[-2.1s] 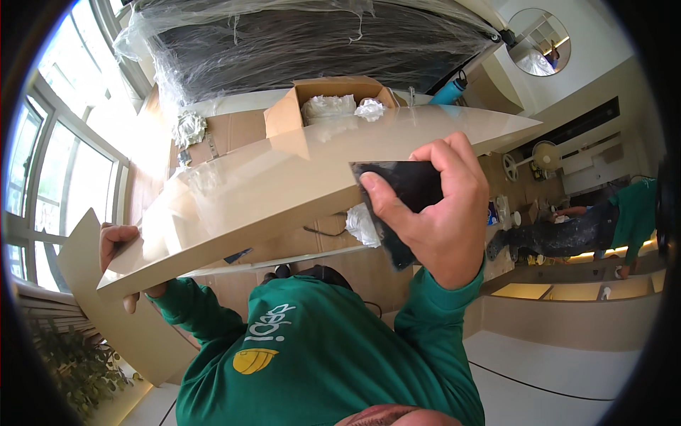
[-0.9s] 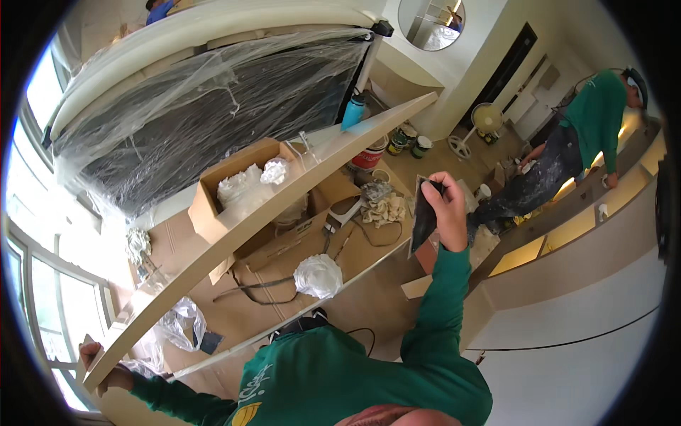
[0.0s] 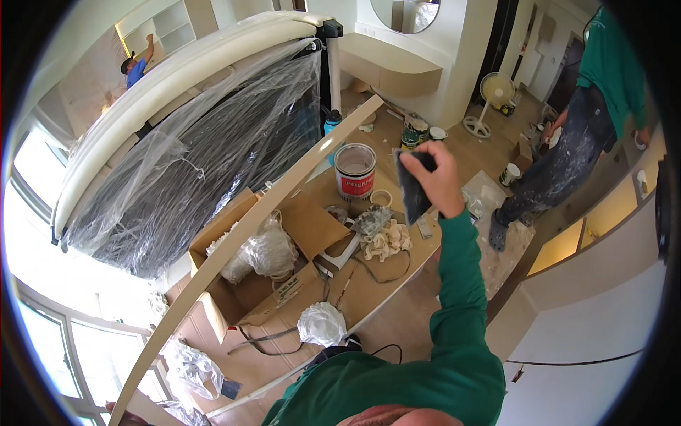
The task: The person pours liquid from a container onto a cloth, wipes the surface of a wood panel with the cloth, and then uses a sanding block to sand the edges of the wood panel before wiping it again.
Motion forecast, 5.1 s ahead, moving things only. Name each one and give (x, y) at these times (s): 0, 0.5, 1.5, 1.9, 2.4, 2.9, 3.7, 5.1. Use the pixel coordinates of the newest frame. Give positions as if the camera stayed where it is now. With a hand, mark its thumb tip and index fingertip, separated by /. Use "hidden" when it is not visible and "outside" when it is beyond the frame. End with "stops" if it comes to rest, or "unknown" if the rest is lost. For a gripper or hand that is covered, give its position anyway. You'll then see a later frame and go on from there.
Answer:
large beige wood panel: (229, 247) (232, 238) (230, 243) (235, 248) (239, 251) (241, 249) (233, 273) (156, 329)
black sandpaper block: (412, 183) (415, 125) (402, 130) (394, 137) (395, 142) (388, 148) (367, 279) (296, 326)
white wiping cloth: (321, 324) (321, 324) (321, 324) (321, 324) (321, 324) (321, 324) (321, 324) (238, 269)
left hand: (106, 409)/(104, 406) (102, 397)/(103, 388) (102, 400)/(104, 389) (105, 405)/(107, 394) (107, 416)/(112, 402) (107, 415)/(113, 405) (113, 412)/(114, 404) (105, 414)/(100, 378)
right hand: (402, 158)/(414, 155) (389, 99)/(411, 101) (373, 106)/(398, 104) (366, 116)/(390, 106) (369, 122)/(394, 109) (362, 126)/(388, 113) (361, 246)/(368, 246) (234, 289)/(236, 274)

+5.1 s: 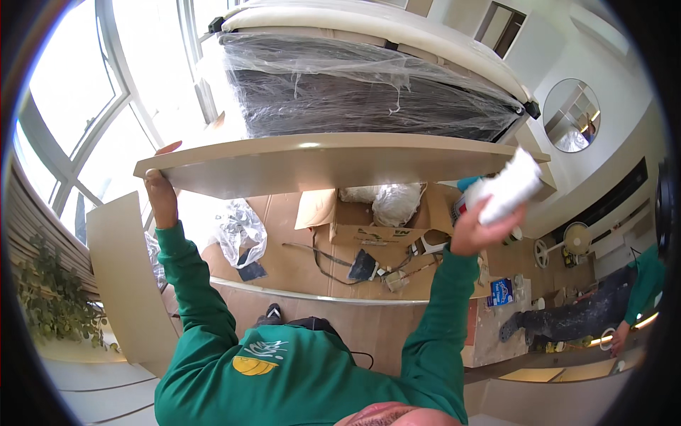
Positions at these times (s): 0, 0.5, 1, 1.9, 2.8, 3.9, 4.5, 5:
large beige wood panel: (330, 165) (225, 159) (234, 144) (293, 125) (365, 152) (360, 149) (361, 143) (349, 145)
white wiping cloth: (509, 186) (220, 139) (360, 119) (183, 114) (534, 132) (530, 116) (536, 119) (527, 116)
left hand: (145, 175)/(173, 148) (164, 168)/(194, 154) (199, 165)/(193, 152) (200, 155)/(199, 144) (124, 155)/(129, 146) (122, 141)/(129, 136) (124, 137)/(129, 133) (135, 134)/(137, 131)
right hand: (481, 193)/(509, 187) (246, 180)/(234, 131) (374, 149)/(378, 104) (222, 154)/(203, 112) (533, 150)/(538, 129) (528, 134)/(527, 116) (537, 135)/(537, 118) (527, 129)/(525, 110)

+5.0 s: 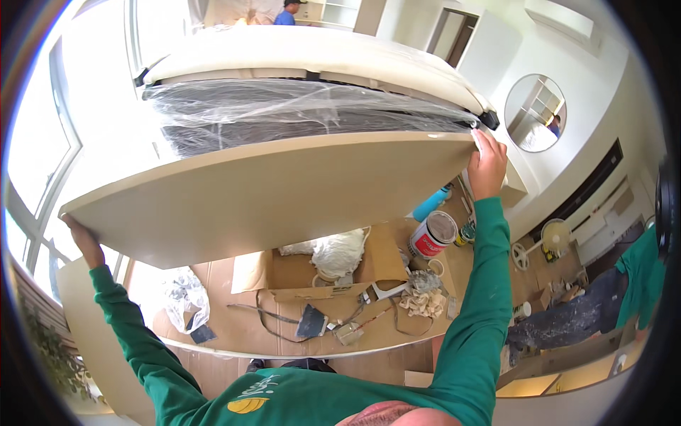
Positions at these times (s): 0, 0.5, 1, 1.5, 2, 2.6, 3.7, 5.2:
large beige wood panel: (277, 197) (190, 214) (184, 215) (249, 200) (291, 178) (300, 210) (225, 127) (67, 218)
white wiping cloth: (477, 138) (199, 190) (120, 194) (442, 144) (477, 190) (438, 208) (96, 32) (164, 269)
left hand: (68, 217)/(72, 208) (84, 212)/(96, 195) (88, 202)/(105, 185) (84, 189)/(95, 173) (66, 197)/(71, 180) (62, 245)/(69, 227) (147, 219)/(159, 221) (30, 229)/(39, 228)
right hand: (478, 154)/(474, 130) (160, 190)/(146, 160) (108, 213)/(89, 188) (438, 159)/(435, 130) (473, 172)/(483, 157) (425, 205)/(436, 198) (125, 149)/outside (147, 260)/(152, 226)

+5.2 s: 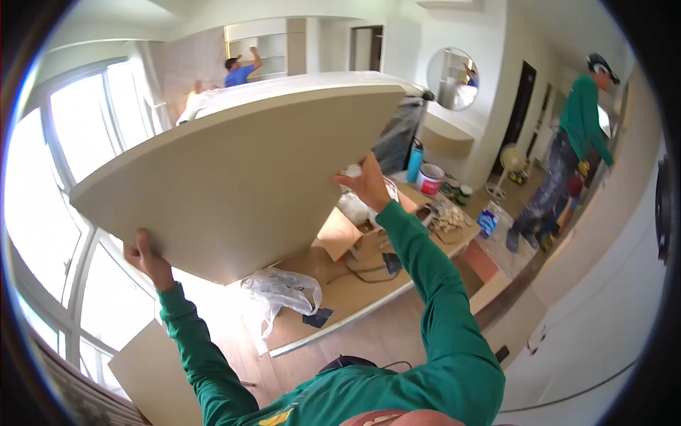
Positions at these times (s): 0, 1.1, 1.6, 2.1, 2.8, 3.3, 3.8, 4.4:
large beige wood panel: (245, 176) (303, 228) (306, 212) (317, 264) (341, 249) (355, 250) (329, 221) (345, 244)
white wiping cloth: (353, 173) (391, 201) (359, 262) (344, 285) (483, 210) (251, 320) (397, 261) (356, 279)
left hand: (136, 231)/(143, 237) (196, 276)/(176, 267) (153, 307)/(139, 270) (155, 314)/(151, 281) (242, 303)/(204, 277) (221, 290)/(215, 280) (201, 303)/(170, 268) (209, 312)/(175, 281)
right hand: (332, 181)/(343, 151) (370, 206)/(385, 183) (350, 262)/(360, 255) (346, 287)/(346, 283) (481, 195)/(481, 183) (248, 366)/(228, 338) (403, 242)/(405, 242) (376, 263)/(391, 254)

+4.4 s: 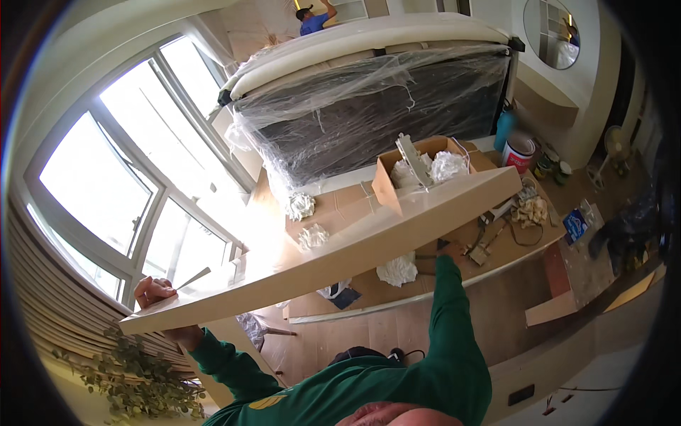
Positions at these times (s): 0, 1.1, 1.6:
large beige wood panel: (340, 250) (284, 295) (288, 311)
black sandpaper block: (444, 246) (561, 285) (551, 266)
left hand: (155, 308)/(145, 277) (211, 306)/(187, 283) (212, 322)/(190, 297)
right hand: (437, 246)/(458, 240) (564, 256)/(587, 234) (538, 236)/(574, 220)

